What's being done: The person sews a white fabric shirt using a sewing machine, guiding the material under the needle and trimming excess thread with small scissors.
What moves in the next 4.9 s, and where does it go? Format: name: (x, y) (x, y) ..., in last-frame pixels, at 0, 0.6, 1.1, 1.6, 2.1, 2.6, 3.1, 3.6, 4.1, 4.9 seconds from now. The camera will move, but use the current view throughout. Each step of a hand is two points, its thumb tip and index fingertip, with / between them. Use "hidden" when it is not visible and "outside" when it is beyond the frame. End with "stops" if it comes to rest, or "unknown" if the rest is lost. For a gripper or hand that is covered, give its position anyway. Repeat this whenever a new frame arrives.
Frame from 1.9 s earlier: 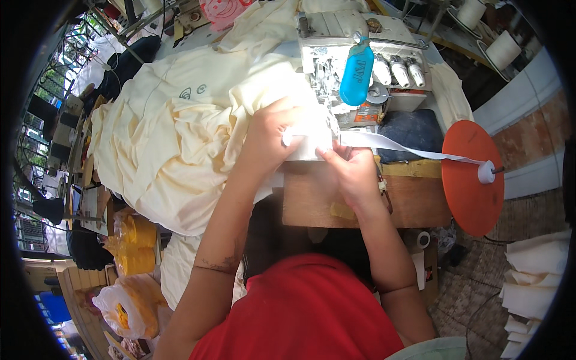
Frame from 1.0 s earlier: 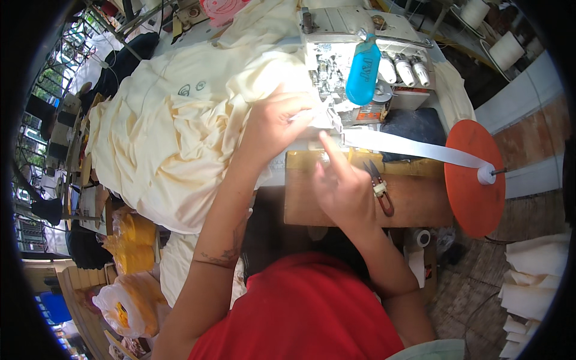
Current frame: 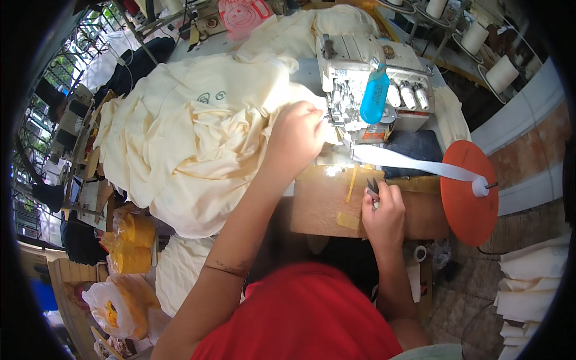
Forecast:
cream shirt: (225, 153) (251, 166) (238, 162) (235, 160) (226, 178) (248, 153) (249, 195) (305, 207) (301, 221) (248, 23)
small thread snips: (374, 196) (352, 220) (296, 213) (283, 200) (361, 187) (380, 204) stops
metal tweezers: hidden hidden hidden hidden hidden hidden hidden (348, 249) (368, 265) (385, 245)
left hand: (321, 118)/(320, 109) (242, 134)/(238, 127) (253, 185)/(249, 187) (251, 189)/(249, 196) (167, 127)/(177, 136) (233, 151)/(232, 140) (176, 166)/(176, 184) (284, 222)/(275, 204) (243, 239)/(253, 226) outside
right hand: (367, 195)/(375, 184) (353, 207)/(353, 203) (288, 208)/(299, 209) (281, 197)/(289, 199) (356, 185)/(362, 187) (305, 174)/(305, 168) (300, 193)/(290, 188) (326, 268)/(317, 243) (341, 279)/(337, 270) (367, 245)/(361, 243)

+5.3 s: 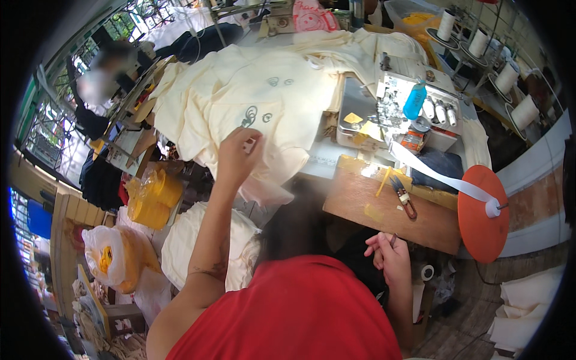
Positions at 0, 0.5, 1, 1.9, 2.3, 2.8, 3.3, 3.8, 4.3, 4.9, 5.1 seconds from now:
cream shirt panel with printed logo: (265, 117) (276, 132) (264, 107) (287, 135) (283, 134) (284, 133) (282, 134) (290, 157) stops
plain cream fabric panel: hidden hidden hidden (216, 216) (216, 216) (216, 216) (216, 216) (216, 216) (216, 216) (216, 216) (200, 249)
metal tweezers: (392, 240) (371, 233) (360, 48) (390, 186) (394, 191) (399, 194) (397, 192) (407, 218) (394, 229) (375, 228) (364, 224)
left hand: (261, 138)/(259, 134) (305, 97)/(304, 88) outside (364, 116)/(369, 108) (371, 134)/(373, 122) (371, 144)/(375, 120) (371, 141)/(376, 120) (303, 301)/(319, 296) outside (229, 217)/(236, 222) (255, 226)/(251, 224)
right hand: (380, 236)/(370, 242) (358, 227)/(347, 236) (322, 52)/(337, 57) (374, 177)/(371, 187) (370, 183)/(370, 185) (378, 185)/(377, 190) (376, 184)/(375, 188) (391, 205)/(387, 209) (376, 217)/(372, 221) (356, 217)/(354, 219) (346, 213)/(344, 218)

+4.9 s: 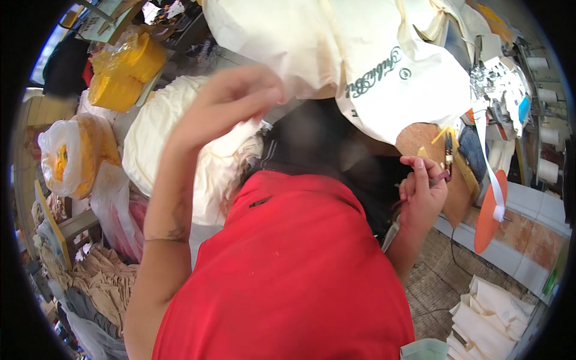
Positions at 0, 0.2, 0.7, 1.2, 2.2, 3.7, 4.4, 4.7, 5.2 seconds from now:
cream shirt panel with printed logo: (360, 58) (360, 58) (360, 58) (360, 58) outside outside outside stops
plain cream fabric panel: (176, 135) (176, 144) (188, 168) (422, 108) (400, 31) (401, 29) (413, 29) (421, 31) (415, 26)
metal tweezers: (436, 180) (429, 172) (354, 138) (496, 200) (459, 147) (486, 128) (490, 135) stops
left hand: (266, 106)/(267, 114) (257, 119)/(252, 116) (331, 123)/(311, 123) outside (451, 67)/(453, 66) (456, 75)/(461, 70) (465, 79)/(467, 75) (469, 86)/(467, 85) (468, 85)/(464, 84)
right hand: (420, 158)/(414, 159) (414, 151)/(407, 153) (321, 145)/(331, 122) (497, 172)/(495, 170) (474, 138)/(452, 134) (482, 117)/(484, 114) (488, 125)/(490, 123) (489, 128)/(491, 125) (488, 128)/(491, 127)

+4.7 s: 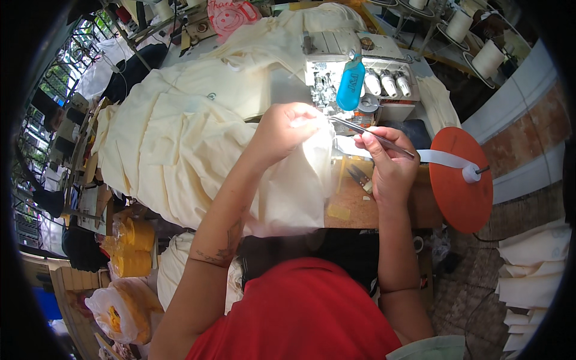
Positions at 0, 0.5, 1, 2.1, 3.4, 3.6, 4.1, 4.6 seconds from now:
cream shirt panel with printed logo: (203, 121) (203, 123) (202, 122) (202, 122) (184, 118) (196, 112) (195, 112) (200, 116)
plain cream fabric panel: (212, 168) (207, 170) (212, 166) (213, 163) (237, 175) (227, 161) (213, 158) (218, 152)
metal tweezers: (378, 139) (377, 139) (376, 132) (374, 140) (350, 163) (346, 167) (348, 154) (346, 159)
left hand: (318, 125)/(320, 122) (316, 125)/(319, 123) (312, 116)/(313, 115) (308, 115)/(305, 116) (151, 154)/(152, 155) (266, 181)/(260, 130) (301, 150)/(308, 133) (312, 152)/(318, 138)
right hand: (368, 137)/(372, 129) (369, 137)/(372, 132) (363, 129)/(365, 125) (357, 132)/(359, 129) (322, 169)/(327, 172) (325, 166)/(321, 173) (323, 157)/(323, 154) (321, 159)/(316, 160)

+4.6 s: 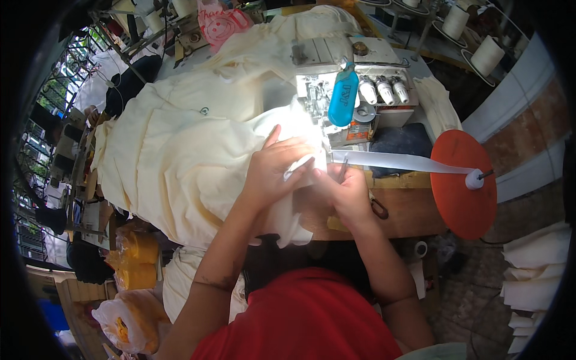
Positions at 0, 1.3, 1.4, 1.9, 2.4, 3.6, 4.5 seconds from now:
cream shirt panel with printed logo: (193, 130) (199, 130) (198, 132) (196, 135) (201, 146) (267, 216) (205, 167)
plain cream fabric panel: (212, 171) (206, 164) (206, 166) (205, 164) (201, 173) (187, 187) (198, 181)
metal tweezers: (343, 171) (305, 180) (304, 175) (339, 223) (347, 189) hidden (345, 165)
left hand: (308, 166)/(313, 152) (302, 138)/(305, 132) (300, 136)/(303, 131) (303, 128)/(304, 123) (242, 187)/(243, 170) (271, 173)/(266, 165) (305, 147)/(288, 144)
right hand: (317, 172)/(312, 173) (310, 180)/(315, 141) (310, 178)/(315, 138) (341, 204)/(334, 179) (323, 192)/(324, 180) (357, 206)/(360, 206) (325, 157)/(325, 170)

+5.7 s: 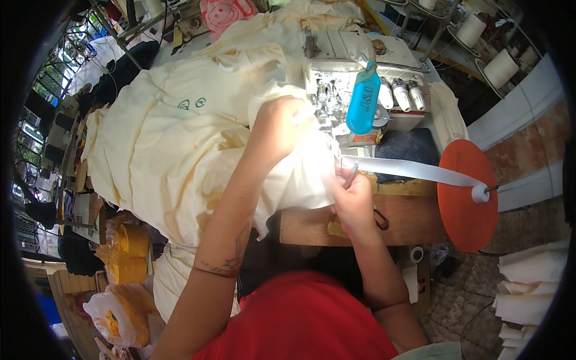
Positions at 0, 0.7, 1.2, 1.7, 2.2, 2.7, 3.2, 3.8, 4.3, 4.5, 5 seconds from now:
cream shirt panel with printed logo: (207, 155) (223, 200) (238, 191) (250, 187) (251, 195) (252, 200) (208, 173) (214, 168) stops
plain cream fabric panel: (198, 171) (238, 215) (233, 201) (195, 181) (186, 186) (181, 186) (185, 189) (200, 183) (208, 184) stops
metal tweezers: (350, 177) (345, 196) (322, 182) (362, 194) (393, 163) (392, 167) (396, 189) (387, 161) (383, 153) (382, 147) (378, 144)
left hand: (311, 120)/(287, 118) (311, 161)/(318, 157) (282, 127)/(275, 122) (312, 133)/(311, 128) (321, 138)/(312, 121) (328, 156)/(325, 121) (318, 172)/(307, 165) (312, 144)/(311, 137) (310, 126)/(307, 119) (308, 128)/(308, 120) (305, 126)/(303, 120)
right hand: (324, 173)/(323, 170) (316, 195)/(313, 185) (301, 177)/(297, 180) (352, 186)/(337, 194) (383, 161)/(387, 152) (382, 167)/(390, 155) (384, 186)/(395, 179) (378, 161)/(382, 152) (360, 142)/(363, 139) (358, 136)/(363, 135) (353, 136)/(360, 134)

